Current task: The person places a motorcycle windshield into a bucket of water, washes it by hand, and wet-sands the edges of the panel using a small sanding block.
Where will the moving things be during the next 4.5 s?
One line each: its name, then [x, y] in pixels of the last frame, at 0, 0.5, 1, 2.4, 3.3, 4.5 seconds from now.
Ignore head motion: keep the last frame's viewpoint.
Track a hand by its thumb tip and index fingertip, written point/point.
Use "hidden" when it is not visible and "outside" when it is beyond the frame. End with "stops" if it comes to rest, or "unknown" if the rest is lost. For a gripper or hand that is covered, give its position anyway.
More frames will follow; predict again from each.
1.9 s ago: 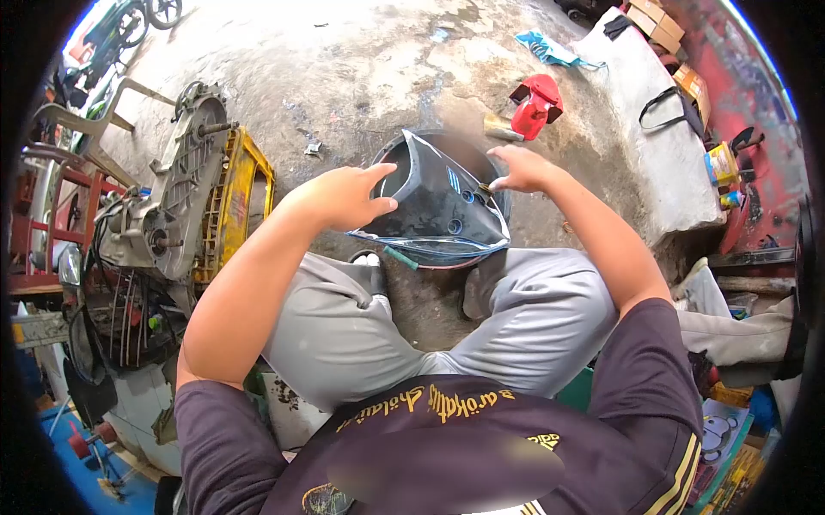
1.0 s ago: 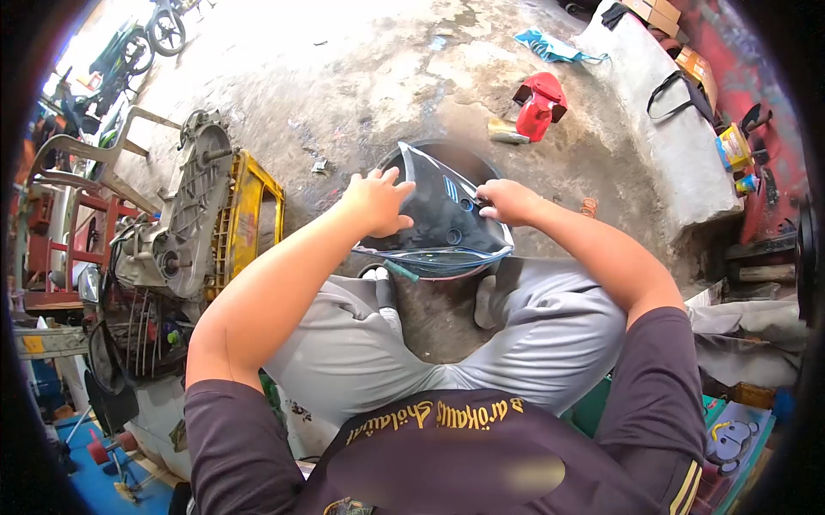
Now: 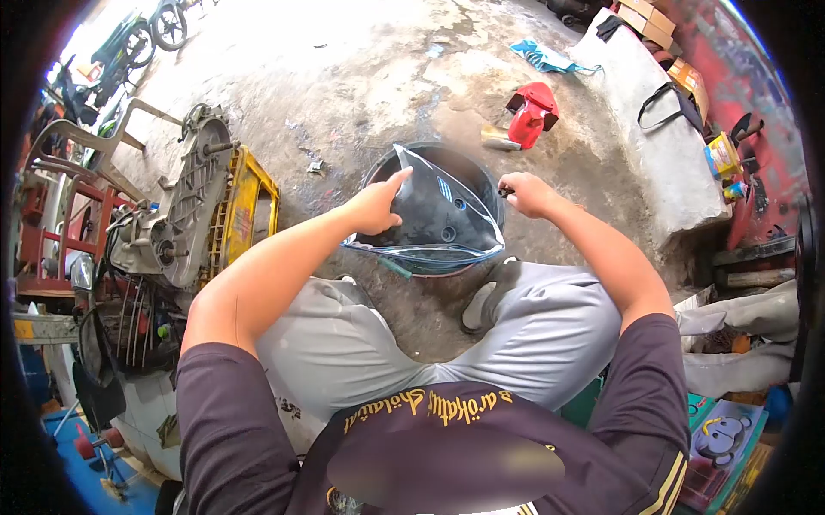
dark motorcycle windshield panel: [432, 212] [420, 170] [423, 205] [416, 207] [428, 205] [427, 217]
small dark sanding block: [504, 192] [499, 197] [493, 191] [504, 182] [507, 150] [513, 161]
left hand: [399, 226]/[410, 169] [389, 179]/[405, 125] [405, 205]/[436, 178] [446, 190]/[447, 183] [452, 151]/[459, 143] [423, 226]/[418, 232]
right hand: [511, 200]/[504, 191] [505, 204]/[498, 195] [499, 200]/[490, 190] [506, 194]/[498, 183] [509, 159]/[501, 148] [514, 169]/[507, 155]

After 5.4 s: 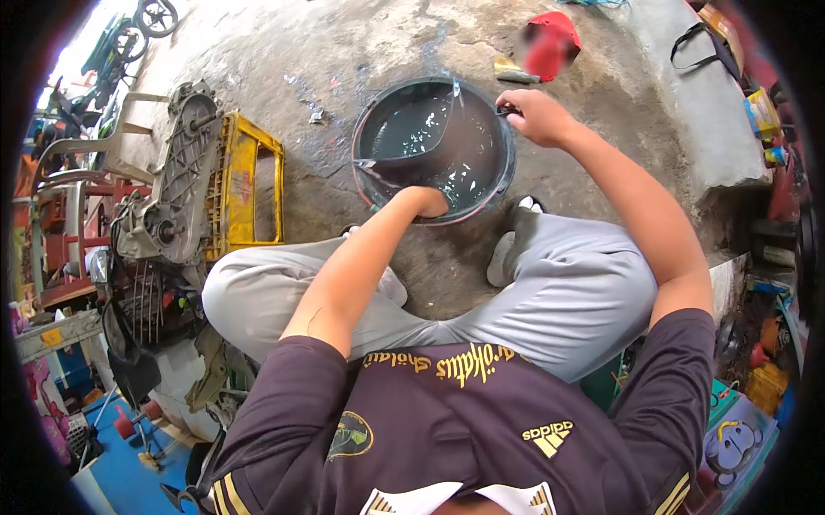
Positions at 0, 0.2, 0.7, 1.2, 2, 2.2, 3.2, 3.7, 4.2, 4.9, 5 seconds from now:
small dark sanding block: [505, 111] [516, 110] [506, 113] [517, 116] [523, 114] [522, 117] [515, 118] stops
left hand: [446, 211]/[437, 212] [444, 194]/[433, 202] [363, 145]/[360, 154] [369, 163]/[363, 170] [456, 204]/[443, 204] [439, 186]/[429, 198] [431, 181]/[417, 184] [466, 180]/[469, 190] [423, 143]/[426, 154] [433, 175]/[417, 179] [455, 200]/[443, 201]
right hand: [514, 116]/[503, 105] [521, 116]/[513, 104] [512, 120]/[503, 107] [523, 123]/[513, 111] [527, 120]/[520, 109] [526, 124]/[518, 112] [521, 124]/[512, 113] [522, 123]/[513, 112] [520, 121]/[512, 110] stops

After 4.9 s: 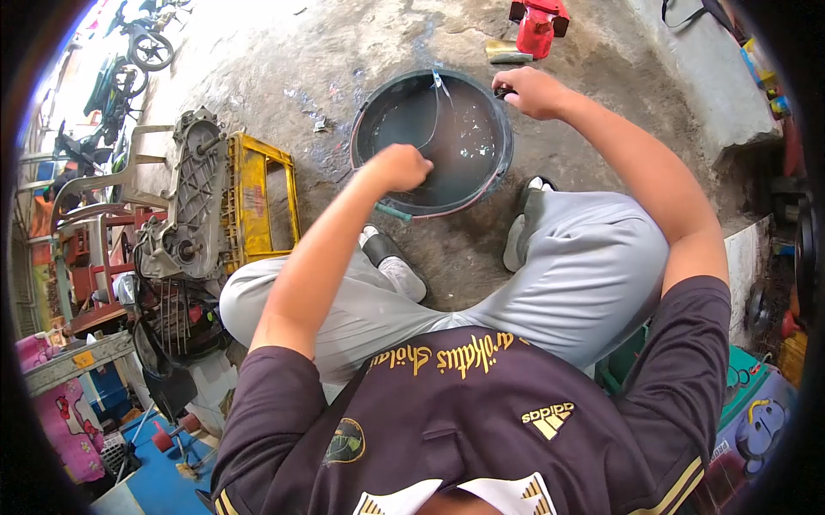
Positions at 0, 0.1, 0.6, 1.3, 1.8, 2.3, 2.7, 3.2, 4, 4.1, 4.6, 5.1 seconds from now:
left hand: [429, 166]/[416, 172] [457, 188]/[447, 190] [466, 163]/[464, 171] [445, 126]/[449, 121] [440, 126]/[444, 103] [412, 181]/[427, 145] [389, 201]/[399, 161] [448, 156]/[446, 119] [444, 200]/[452, 179] [450, 202]/[457, 182] [470, 189]/[460, 184] [470, 194]/[465, 195]
right hand: [508, 99]/[498, 88] [504, 100]/[493, 89] [498, 97]/[487, 87] [505, 91]/[496, 83] [500, 100]/[489, 89] [510, 105]/[499, 94] [512, 108]/[501, 98] [510, 111]/[499, 101] [519, 108]/[509, 99] stops

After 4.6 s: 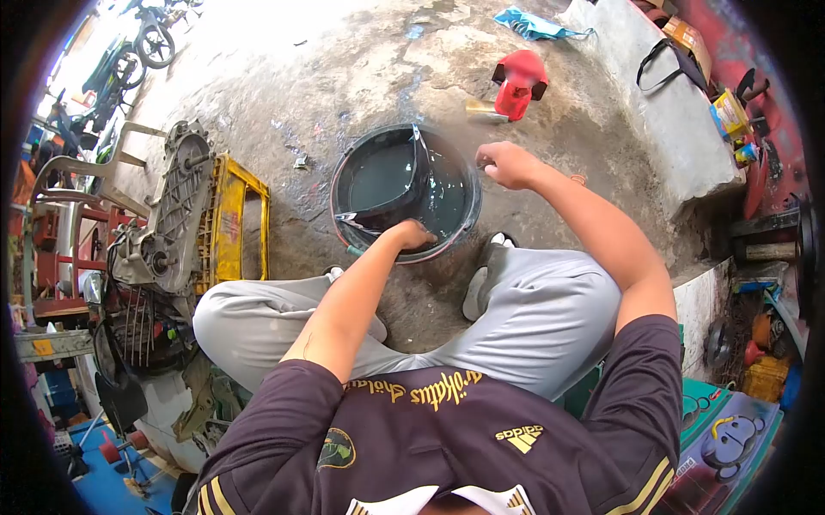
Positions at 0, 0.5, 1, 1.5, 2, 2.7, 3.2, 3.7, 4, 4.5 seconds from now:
left hand: [437, 240]/[428, 235] [437, 245]/[432, 246] [433, 251]/[421, 243] [408, 244]/[407, 243] [408, 245]/[403, 245] [414, 238]/[413, 239] [432, 193]/[436, 205] [434, 115]/[437, 123] [438, 108]/[442, 115] [440, 102]/[445, 110]

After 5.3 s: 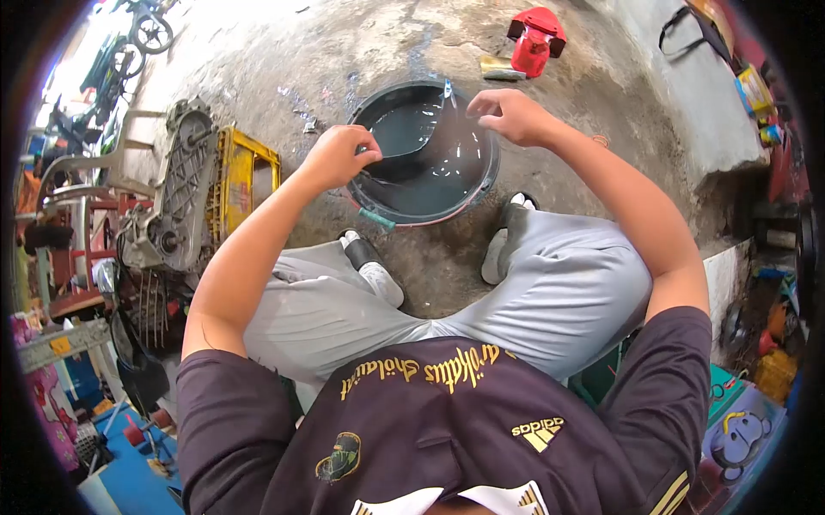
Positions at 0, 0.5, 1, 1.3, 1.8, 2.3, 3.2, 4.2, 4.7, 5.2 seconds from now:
small dark sanding block: [477, 113] [393, 139] [367, 153] [339, 135] [338, 133] [338, 142] [337, 145] [311, 136] [291, 131] [287, 128]
left hand: [376, 155]/[374, 151] [371, 154]/[370, 144] [352, 165]/[351, 151] [332, 152]/[330, 144] [329, 149]/[326, 140] [327, 157]/[322, 147] [325, 162]/[321, 151] [302, 150]/[298, 140] [287, 144]/[281, 138] [282, 141]/[275, 134]
right hand: [484, 125]/[473, 113] [407, 141]/[397, 126] [382, 153]/[373, 136] [424, 138]/[419, 122] [454, 187]/[458, 185] [405, 152]/[403, 164] [437, 187]/[446, 186] [351, 119]/[349, 128] [419, 182]/[426, 183] [367, 148]/[363, 166]

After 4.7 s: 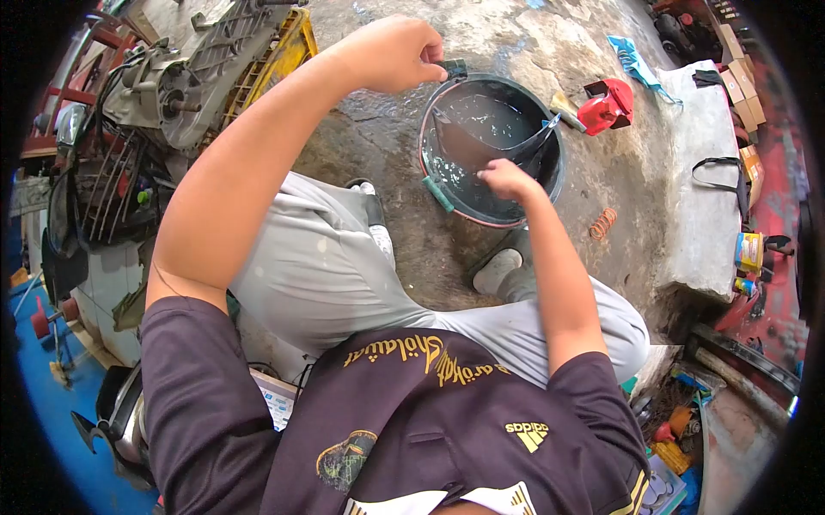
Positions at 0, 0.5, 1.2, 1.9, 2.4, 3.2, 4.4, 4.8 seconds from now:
left hand: [442, 78]/[429, 65] [438, 71]/[425, 56] [426, 71]/[408, 56] [429, 78]/[417, 63] stops
right hand: [480, 177]/[481, 180] [470, 124]/[458, 139] [457, 96]/[450, 107] [486, 199]/[483, 196] [482, 203]/[479, 201] [458, 173]/[458, 189] [483, 190]/[485, 190] [488, 204]/[486, 203]

